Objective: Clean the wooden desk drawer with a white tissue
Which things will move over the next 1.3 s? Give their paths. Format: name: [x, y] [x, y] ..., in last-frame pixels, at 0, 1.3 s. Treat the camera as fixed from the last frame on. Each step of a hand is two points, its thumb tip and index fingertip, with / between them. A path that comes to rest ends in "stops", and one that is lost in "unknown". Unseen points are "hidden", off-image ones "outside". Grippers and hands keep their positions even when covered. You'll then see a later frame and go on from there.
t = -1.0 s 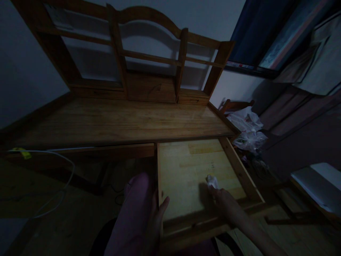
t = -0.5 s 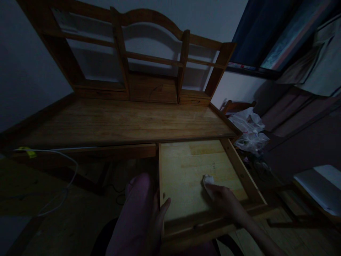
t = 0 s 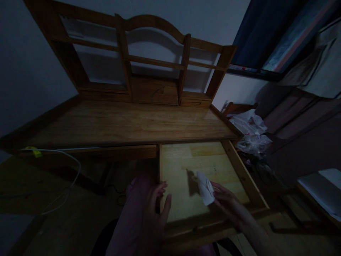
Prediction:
white tissue: [205, 188] [191, 196]
left hand: [168, 194]/[165, 184] [193, 199]/[195, 191]
right hand: [215, 194]/[208, 184] [205, 206]/[193, 190]

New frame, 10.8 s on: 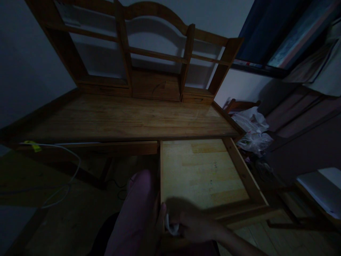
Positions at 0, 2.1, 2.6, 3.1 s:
white tissue: [171, 227] [219, 216] [174, 218] [191, 225]
right hand: [176, 236]/[171, 239] [231, 215]/[219, 223] [195, 225]/[172, 228] [204, 222]/[192, 234]

